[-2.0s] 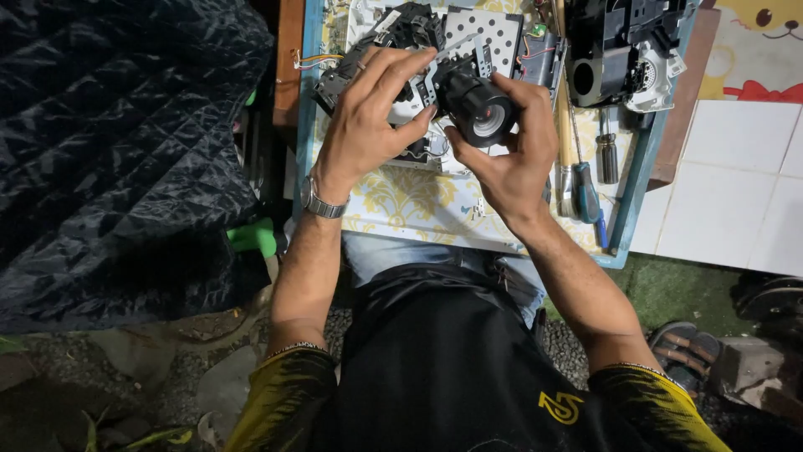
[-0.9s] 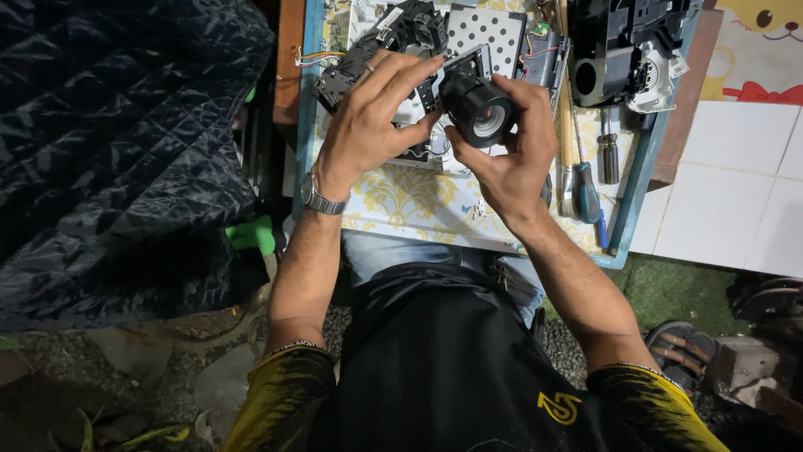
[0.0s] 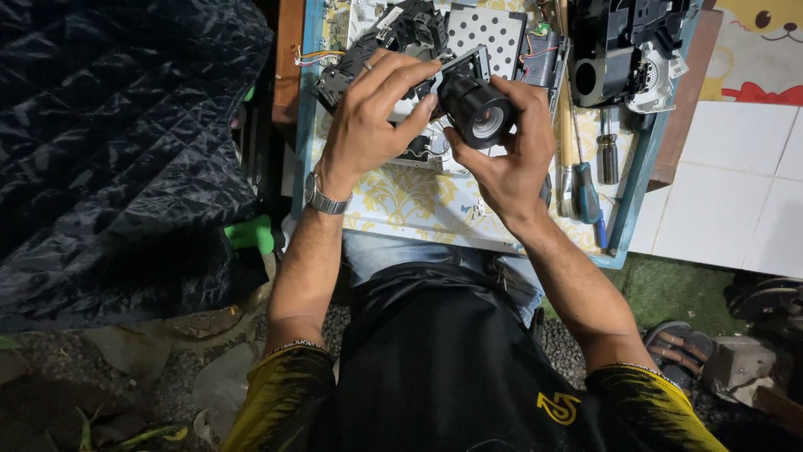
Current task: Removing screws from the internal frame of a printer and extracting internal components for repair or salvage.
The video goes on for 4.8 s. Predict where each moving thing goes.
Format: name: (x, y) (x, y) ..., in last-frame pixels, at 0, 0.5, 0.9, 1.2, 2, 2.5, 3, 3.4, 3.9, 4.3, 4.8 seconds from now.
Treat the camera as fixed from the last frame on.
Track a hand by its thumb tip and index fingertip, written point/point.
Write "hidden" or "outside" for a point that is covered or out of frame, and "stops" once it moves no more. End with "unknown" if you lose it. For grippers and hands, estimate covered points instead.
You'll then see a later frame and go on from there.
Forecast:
left hand: (431, 96)/(437, 67) (441, 68)/(444, 54) (431, 61)/(435, 50) (430, 60)/(432, 52) (435, 66)/(439, 53) (434, 64)/(438, 52) (433, 66)/(436, 54) (433, 70)/(438, 61) (431, 70)/(438, 61) (434, 73)/(441, 67) (434, 78)/(442, 69)

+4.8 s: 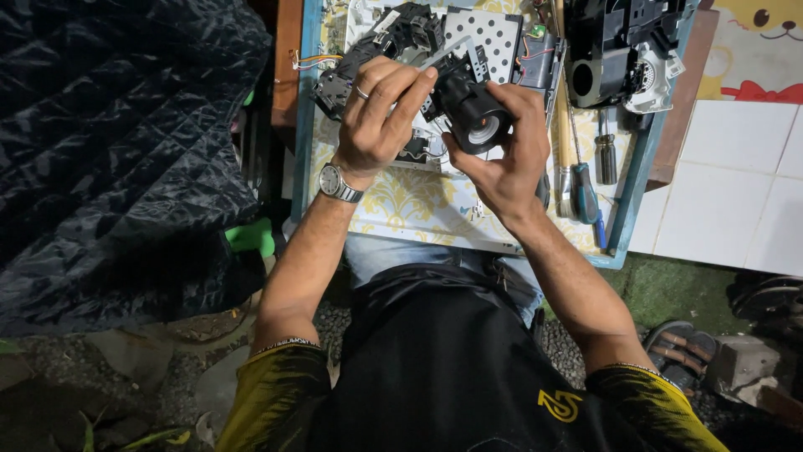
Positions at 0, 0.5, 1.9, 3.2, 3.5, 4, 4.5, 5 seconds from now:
black lens assembly with metal bracket: (463, 97) (467, 97) (460, 87) (463, 91) (497, 87) (541, 45) (542, 43) (539, 57)
left hand: (430, 80)/(437, 71) (432, 83)/(442, 74) (428, 96)/(419, 88) (432, 95)/(423, 91) (462, 88)/(454, 82) (516, 34)/(510, 27) (512, 38)/(507, 23) (512, 46)/(508, 32)
right hand: (446, 138)/(490, 86) (447, 140)/(496, 95) (447, 129)/(498, 85) (477, 158)/(488, 85) (556, 87)/(547, 65) (575, 48)/(589, 28) (575, 55)/(597, 28) (576, 46)/(587, 39)

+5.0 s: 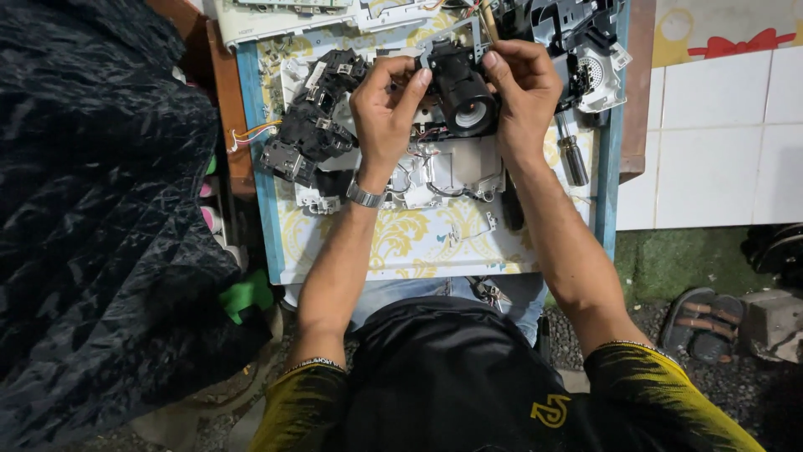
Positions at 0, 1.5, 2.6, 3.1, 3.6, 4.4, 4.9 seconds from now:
right hand: (488, 60)/(498, 51) (480, 70)/(488, 54) (480, 68)/(488, 54) (479, 74)/(485, 55) (478, 71)/(490, 53) stops

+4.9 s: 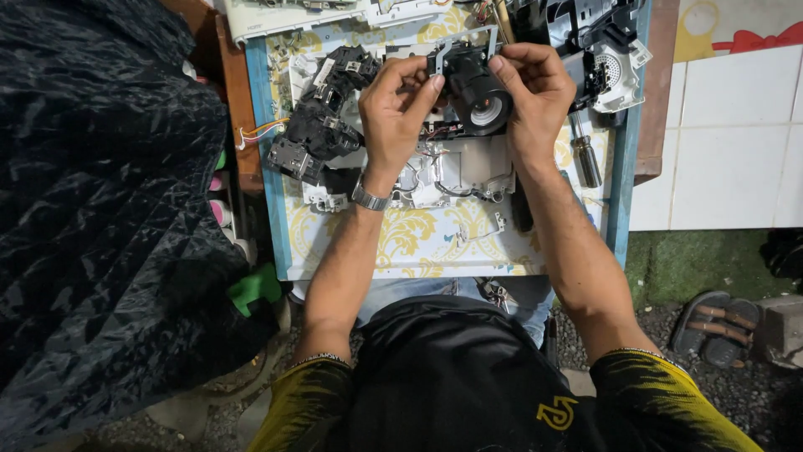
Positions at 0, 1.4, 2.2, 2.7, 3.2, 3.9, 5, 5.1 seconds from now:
left hand: (438, 82)/(431, 64) (413, 79)/(431, 62) (419, 90)/(433, 65) (416, 87)/(430, 67) (436, 83)/(432, 67) (435, 84)/(429, 68) (435, 93)/(429, 77) (435, 93)/(430, 81)

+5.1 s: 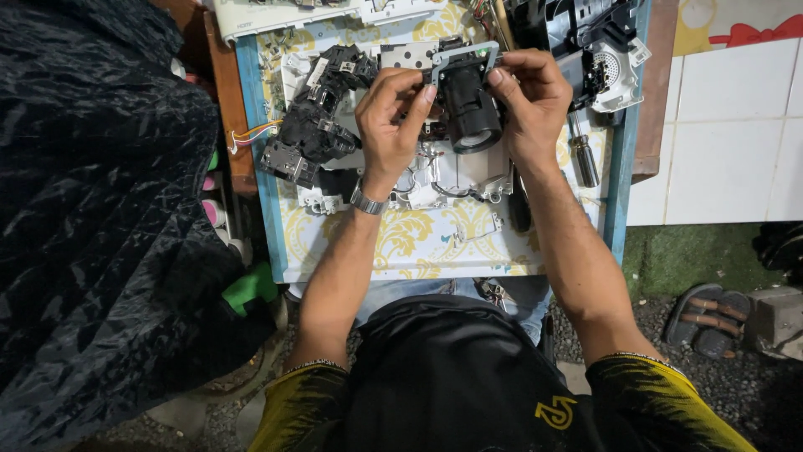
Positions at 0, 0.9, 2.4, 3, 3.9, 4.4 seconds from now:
black lens assembly with metal bracket: (465, 93) (473, 90) (473, 89) (472, 90) (487, 83) (501, 69)
left hand: (431, 92)/(425, 79) (437, 106)/(443, 104) (440, 107)/(446, 102) (441, 109)/(446, 102) (425, 99)/(416, 71) (469, 117)/(457, 95)
right hand: (493, 77)/(505, 61) (499, 87)/(509, 78) (501, 88)/(512, 74) (501, 88)/(513, 73) (505, 78)/(506, 65) (479, 95)/(498, 82)

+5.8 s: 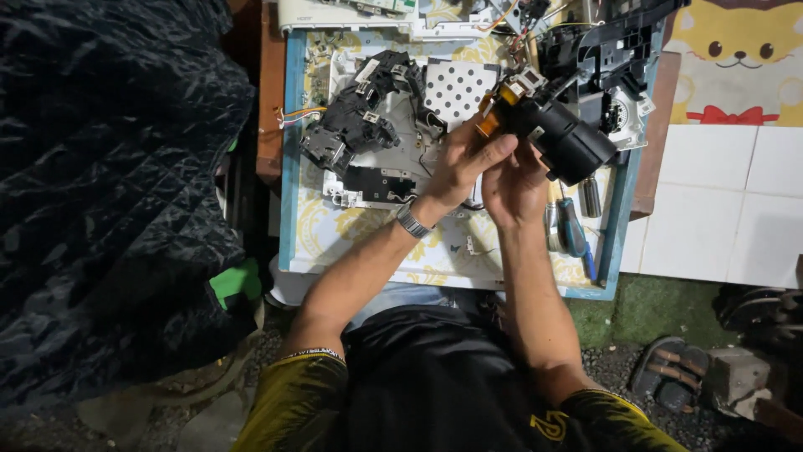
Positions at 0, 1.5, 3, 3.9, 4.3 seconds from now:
black lens assembly with metal bracket: (542, 126) (527, 120) (522, 134) (517, 139) (516, 133)
left hand: (509, 146)/(514, 121) (502, 125)/(503, 123) (488, 109)/(514, 122) (485, 115)/(485, 147) (486, 106)/(509, 121)
right hand: (527, 139)/(522, 146) (538, 134)/(556, 114) (542, 100)/(529, 85) (511, 122)/(508, 102) (522, 109)/(512, 85)

